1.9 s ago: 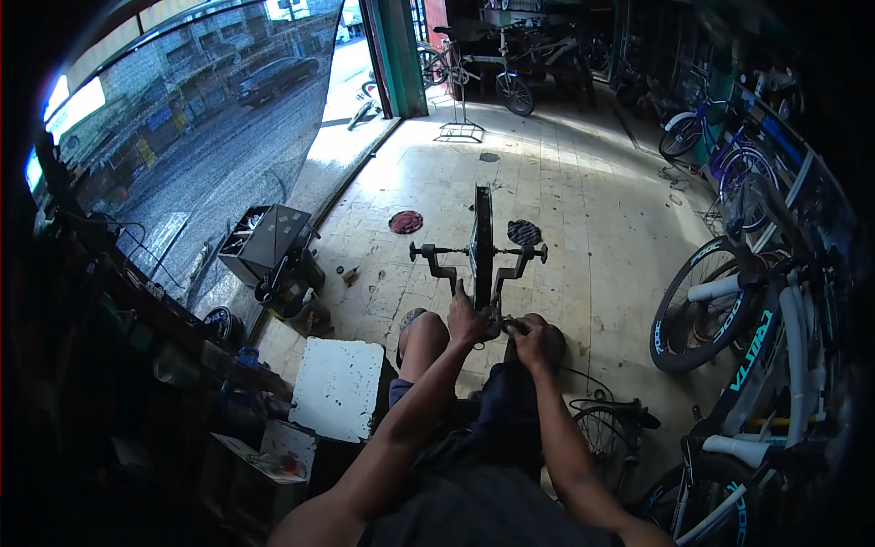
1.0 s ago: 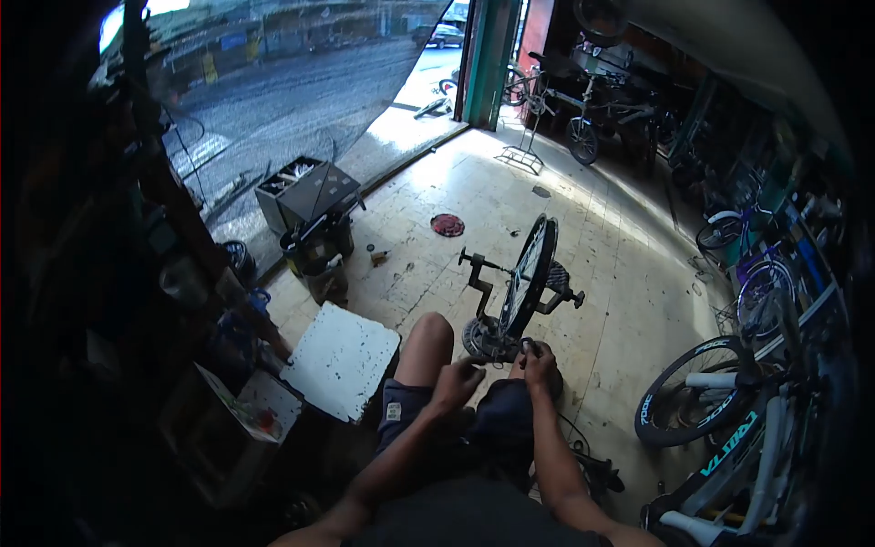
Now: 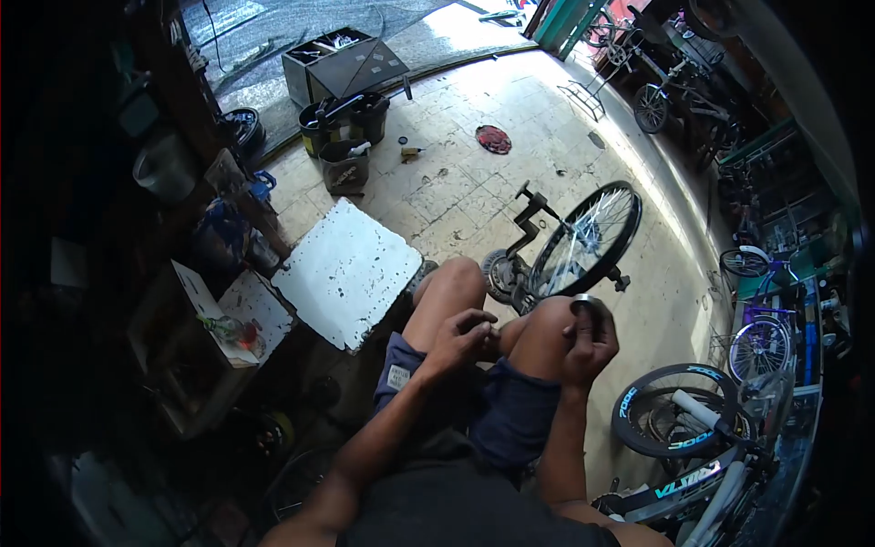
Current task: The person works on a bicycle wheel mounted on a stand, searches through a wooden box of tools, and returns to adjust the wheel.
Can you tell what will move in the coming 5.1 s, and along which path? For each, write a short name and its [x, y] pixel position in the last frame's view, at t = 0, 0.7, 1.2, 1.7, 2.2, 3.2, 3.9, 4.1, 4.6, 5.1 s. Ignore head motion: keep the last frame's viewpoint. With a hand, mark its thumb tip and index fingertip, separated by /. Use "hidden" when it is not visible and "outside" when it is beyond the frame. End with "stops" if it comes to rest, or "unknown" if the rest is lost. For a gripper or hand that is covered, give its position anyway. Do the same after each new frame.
small round metal tool: [584, 305] [500, 197] [593, 222] [457, 35] [367, 30] [353, 46] [319, 40] hidden hidden hidden
left hand: [488, 332]/[498, 328] [502, 225]/[499, 226] [530, 172]/[528, 182] [387, 58]/[385, 64] [314, 61]/[311, 65] stops
right hand: [590, 315]/[589, 302] [502, 200]/[500, 196] [599, 224]/[593, 226] [457, 34]/[451, 37] [368, 30]/[364, 31] [355, 47]/[353, 45] [319, 39]/[313, 41] [311, 46]/[308, 50] [317, 45]/[326, 47] [320, 41]/[330, 44]

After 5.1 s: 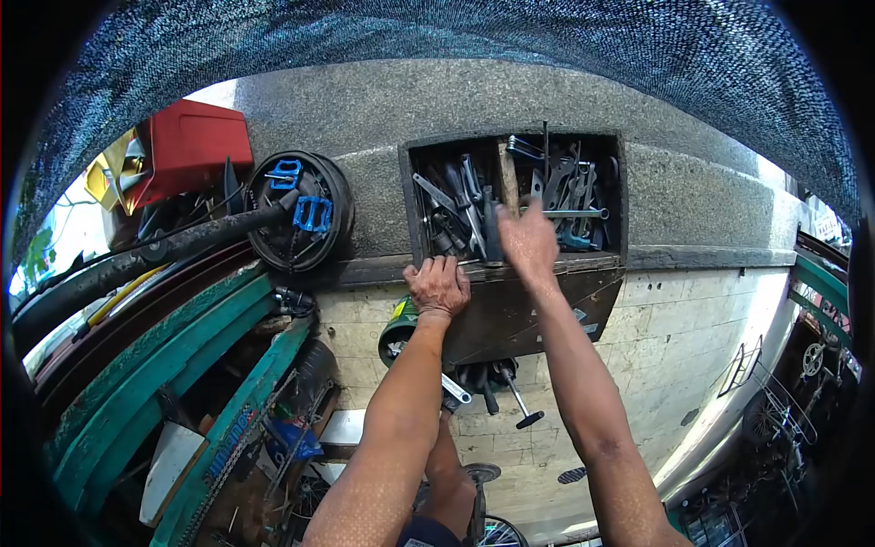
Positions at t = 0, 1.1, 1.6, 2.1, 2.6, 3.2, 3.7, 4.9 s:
large L-shaped hex key: hidden [582, 176] [553, 220] [563, 238] [563, 238] [563, 238] [563, 238] [480, 249]
flat grey cone wrench: [537, 185] [537, 185] [537, 185] [537, 185] [537, 185] [537, 185] [537, 185] [425, 192]
long teal-handled screwdriver: hidden hidden hidden hidden [548, 230] [548, 230] hidden [481, 256]
left hand: [459, 267]/[452, 263] [460, 269]/[455, 262] [459, 269]/[454, 261] [459, 268]/[455, 260] [457, 268]/[452, 262] [458, 269]/[453, 261] [566, 216]/[534, 187] [458, 220]/[453, 238]
right hand: [505, 211]/[531, 209] [570, 214]/[581, 212] [585, 242]/[587, 237] [618, 219]/[629, 226] stops

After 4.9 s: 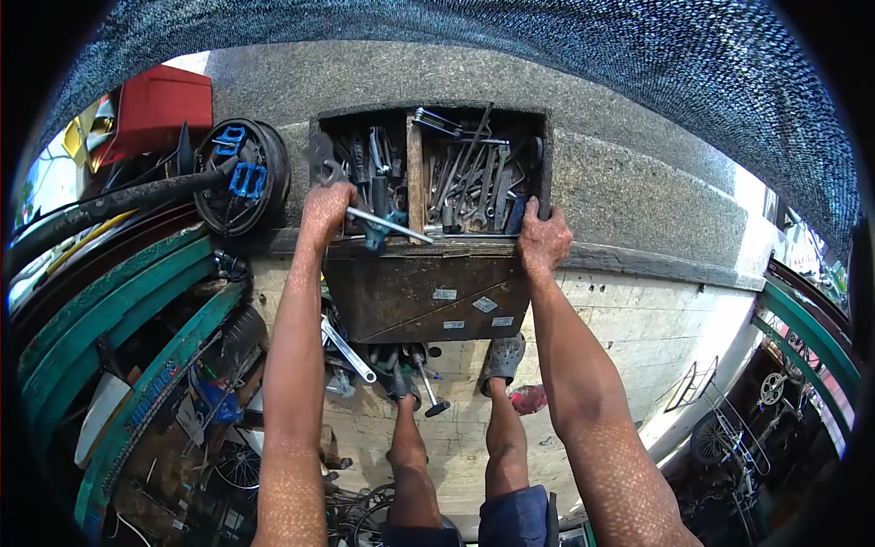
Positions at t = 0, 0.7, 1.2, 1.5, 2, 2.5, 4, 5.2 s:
large L-shaped hex key: [390, 224] [407, 172] [452, 206] [455, 235] [485, 227] [490, 225] [506, 197] [506, 197]
flat grey cone wrench: [324, 161] [370, 178] [370, 178] [370, 178] [370, 178] [370, 178] [370, 178] [377, 158]
long teal-handled screwdriver: [379, 230] [389, 158] [389, 158] [389, 158] [389, 158] [389, 158] [389, 158] [380, 152]
shiny combination wrench: hidden hidden hidden hidden hidden [463, 183] hidden [450, 228]
left hand: [351, 190]/[349, 209] [468, 181]/[452, 164] [474, 193]/[459, 182] [474, 225]/[469, 213] [464, 196]/[449, 185] [460, 212]/[450, 213] [476, 211]/[463, 214] [424, 198]/[425, 185]

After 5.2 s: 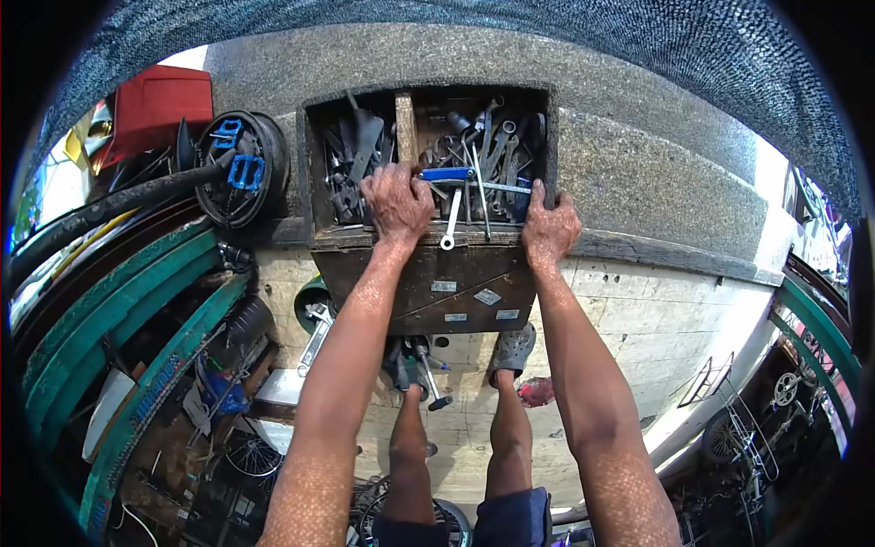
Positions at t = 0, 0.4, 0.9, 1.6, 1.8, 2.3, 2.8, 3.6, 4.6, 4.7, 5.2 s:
large L-shaped hex key: [500, 187] [500, 187] [500, 187] [500, 187] [517, 192] [488, 194] [450, 108] [450, 108] [450, 108] [450, 108] hidden
flat grey cone wrench: [365, 144] [361, 161] stops
long teal-handled screwdriver: [369, 137] [342, 180] [341, 181] [343, 178] [343, 178] [340, 176] [340, 175] [339, 175] [339, 176] [338, 176] [345, 175]
dull open-end wrench: hidden hidden hidden hidden hidden [521, 227] [508, 200] [503, 164] hidden hidden hidden
left hand: [416, 184]/[417, 171] [384, 200]/[382, 193] [390, 207]/[386, 203] [393, 209]/[387, 204] [393, 207]/[388, 202] stops
right hand: [538, 183]/[555, 202] [538, 185]/[555, 203] [538, 187]/[555, 199] [454, 171]/[491, 164] [454, 187]/[484, 182] [515, 212]/[516, 225] [507, 210]/[513, 226] [500, 190]/[509, 189] [520, 175]/[533, 175] [537, 166]/[558, 168] [536, 166]/[555, 184]

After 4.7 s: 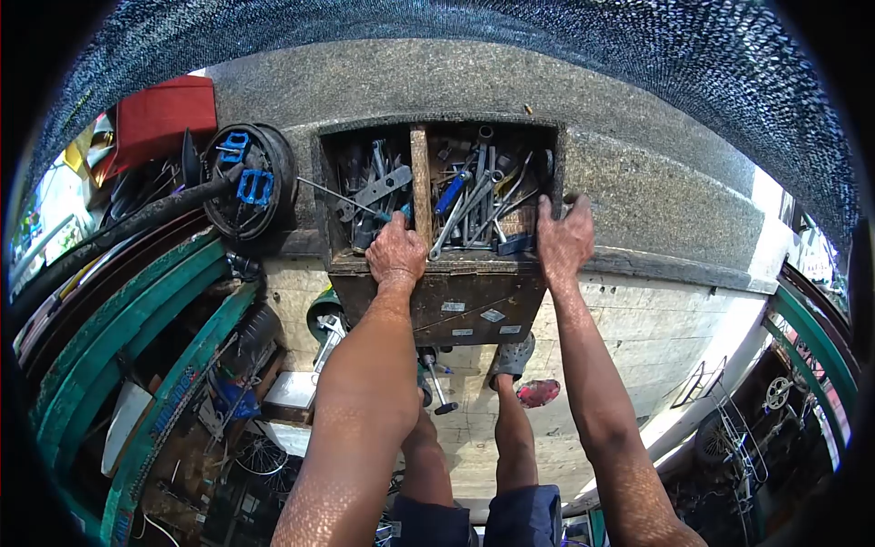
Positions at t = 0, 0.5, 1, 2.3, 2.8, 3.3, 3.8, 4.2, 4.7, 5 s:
flat grey cone wrench: [375, 191] [375, 191] [382, 176] hidden hidden hidden hidden hidden hidden hidden
long teal-handled screwdriver: [353, 202] [358, 201] [365, 179] [489, 189] stops
black-handled screwdriver: hidden hidden hidden hidden hidden hidden hidden hidden [278, 224] [270, 243]
left hand: [406, 235]/[401, 228] [408, 236]/[401, 224] [395, 218]/[349, 199] [383, 227]/[371, 212] [412, 238]/[400, 233] [360, 265]/[361, 264] [376, 245]/[375, 230] [377, 231]/[366, 226] [348, 237]/[345, 240] [345, 246]/[335, 256]
right hand: [544, 202]/[563, 202] [542, 199]/[558, 213] stops

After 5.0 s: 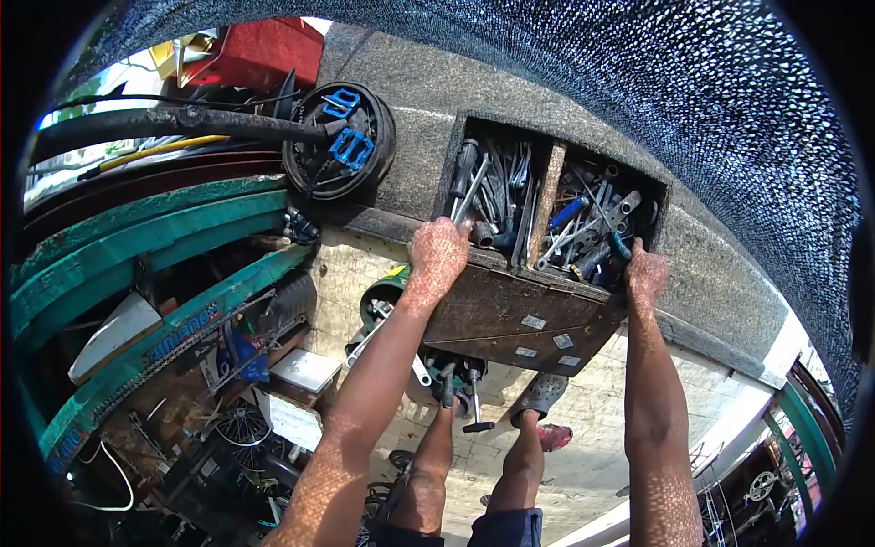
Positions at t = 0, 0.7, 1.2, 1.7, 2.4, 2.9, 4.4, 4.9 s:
steel tool with teal grip: [470, 189] [492, 186] [505, 185] [466, 223] [518, 214] stops
bunch of flat wrenches: hidden hidden hidden hidden hidden [491, 177] [494, 200] [447, 200]
left hand: [463, 229]/[444, 237] [519, 229]/[503, 226] [492, 214]/[480, 214] [472, 226]/[478, 241] [484, 234]/[473, 225] [512, 207]/[496, 201] [498, 201]/[481, 167] [443, 180]/[437, 162]

